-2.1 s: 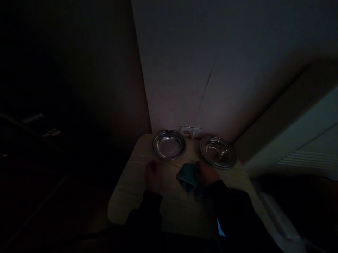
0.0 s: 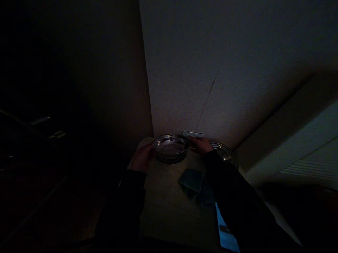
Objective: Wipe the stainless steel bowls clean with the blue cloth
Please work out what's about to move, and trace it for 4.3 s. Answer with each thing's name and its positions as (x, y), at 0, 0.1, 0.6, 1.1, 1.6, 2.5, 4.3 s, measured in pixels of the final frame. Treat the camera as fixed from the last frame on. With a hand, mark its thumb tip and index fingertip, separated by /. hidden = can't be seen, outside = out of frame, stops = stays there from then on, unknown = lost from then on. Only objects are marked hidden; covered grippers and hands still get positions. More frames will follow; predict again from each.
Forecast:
blue cloth: (194, 185) (194, 185) (194, 185) (194, 185) (194, 187) (198, 204) (191, 215)
stainless steel bowl: (171, 145) (171, 145) (175, 172) (164, 207) (155, 199) (157, 196) hidden
left hand: (155, 145)/(155, 144) (155, 147)/(155, 143) (151, 168)/(149, 168) (140, 199)/(140, 195) (134, 198)/(134, 196) (133, 200)/(130, 196) unknown
right hand: (188, 137)/(187, 140) (190, 138)/(188, 138) (196, 153)/(192, 148) (189, 182)/(184, 179) (202, 180)/(203, 171) (199, 184)/(197, 182) (187, 212)/(184, 203)

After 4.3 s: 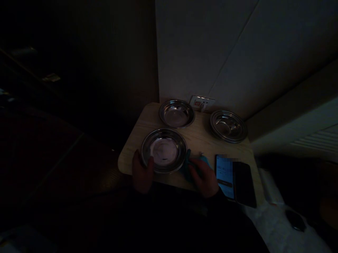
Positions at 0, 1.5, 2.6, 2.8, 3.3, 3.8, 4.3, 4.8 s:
blue cloth: (194, 167) (165, 174) (155, 174) (156, 174) (158, 174) (157, 175) (160, 177) (165, 173)
right hand: (190, 166)/(187, 160) (176, 173)/(172, 169) (169, 171)/(168, 172) (171, 172)/(170, 172) (171, 172)/(170, 172) (171, 171)/(170, 171) (176, 171)/(175, 170) (181, 170)/(176, 166)

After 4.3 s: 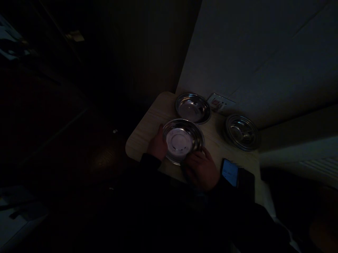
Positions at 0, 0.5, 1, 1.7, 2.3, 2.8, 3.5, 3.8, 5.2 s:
blue cloth: (188, 171) (195, 167) (184, 168) (175, 168) (187, 169) (188, 170) (190, 171) (177, 171) (179, 171)
left hand: (165, 138)/(161, 124) (165, 140)/(152, 130) (163, 146)/(157, 134) (164, 145)/(158, 133) (165, 145)/(160, 132) (165, 144)/(162, 131) (164, 147)/(162, 136) (163, 148)/(162, 136) (166, 147)/(164, 135)
right hand: (186, 166)/(184, 165) (191, 166)/(187, 162) (180, 167)/(179, 167) (175, 168)/(174, 166) (183, 169)/(182, 168) (185, 169)/(184, 168) (189, 171)/(185, 168) (179, 170)/(176, 169) (179, 170)/(178, 168)

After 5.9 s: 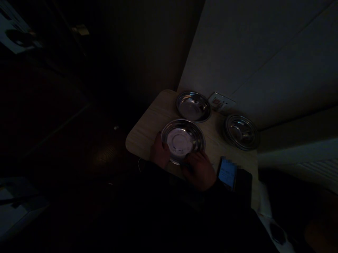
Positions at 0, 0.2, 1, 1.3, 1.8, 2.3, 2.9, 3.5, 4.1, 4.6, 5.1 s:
blue cloth: (185, 168) (180, 167) (198, 170) (198, 169) (196, 166) (178, 166) (185, 168) (174, 167) (186, 167) (187, 167) (204, 170)
right hand: (181, 166)/(180, 164) (180, 166)/(179, 164) (198, 164)/(194, 162) (198, 165)/(193, 160) (193, 167)/(188, 164) (179, 165)/(176, 165) (182, 165)/(179, 165) (177, 163)/(176, 162) (181, 165)/(180, 164) (182, 166)/(180, 166) (205, 165)/(200, 161)

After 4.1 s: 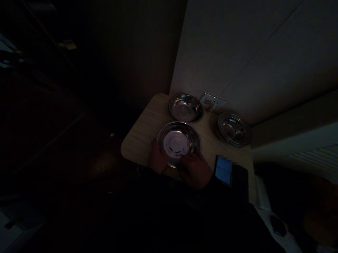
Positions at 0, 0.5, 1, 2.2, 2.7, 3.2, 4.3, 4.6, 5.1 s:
blue cloth: (182, 169) (183, 169) (199, 171) (172, 167) (188, 163) (191, 162) (195, 168) (193, 167) (188, 169)
right hand: (177, 167)/(176, 167) (177, 169)/(176, 168) (199, 165)/(195, 162) (173, 167)/(172, 167) (178, 169)/(174, 168) (177, 170)/(174, 168) (194, 168)/(190, 163) (192, 169)/(188, 166) (180, 168)/(180, 168)

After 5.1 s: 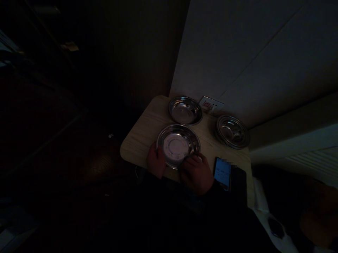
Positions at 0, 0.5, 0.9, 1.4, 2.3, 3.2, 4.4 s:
blue cloth: (187, 170) (191, 170) (192, 170) (194, 167) (200, 170) (199, 166) (176, 167)
stainless steel bowl: (178, 146) (178, 146) (177, 147) (178, 149) (189, 150) (180, 148) (182, 146)
left hand: (159, 146)/(160, 140) (159, 146)/(160, 141) (159, 146)/(159, 141) (159, 145)/(159, 141) (174, 148)/(172, 143) (166, 145)/(162, 142) (163, 143)/(162, 139)
right hand: (180, 169)/(179, 169) (183, 169)/(182, 169) (185, 169)/(183, 169) (185, 169)/(183, 169) (196, 173)/(205, 160) (199, 168)/(195, 164) (172, 164)/(169, 164)

